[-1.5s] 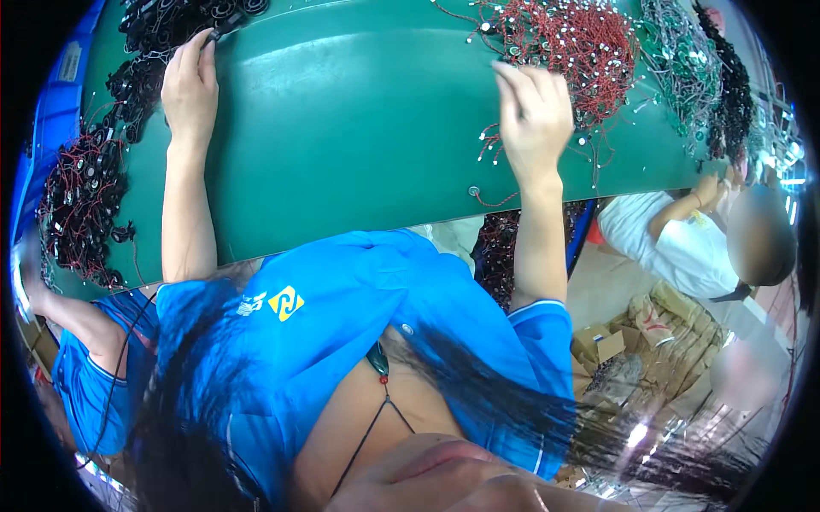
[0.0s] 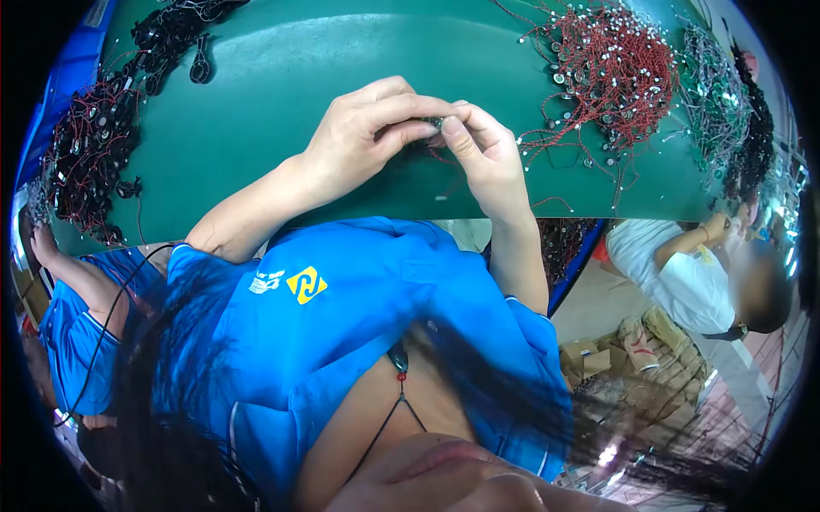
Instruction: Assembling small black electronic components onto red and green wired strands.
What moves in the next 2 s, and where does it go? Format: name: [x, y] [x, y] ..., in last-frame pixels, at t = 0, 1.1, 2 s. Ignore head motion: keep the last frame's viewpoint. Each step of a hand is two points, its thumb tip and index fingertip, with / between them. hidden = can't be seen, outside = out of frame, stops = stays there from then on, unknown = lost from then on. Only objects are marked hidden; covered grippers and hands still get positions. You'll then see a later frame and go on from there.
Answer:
round black plastic housing: [430, 125] [415, 104] [405, 106]
small silver disc with red wire: [438, 125] [418, 117] hidden
left hand: [421, 126]/[445, 107] [409, 128]/[419, 87] [402, 117]/[405, 98]
right hand: [436, 127]/[431, 128] [420, 127]/[415, 134] [405, 135]/[422, 141]

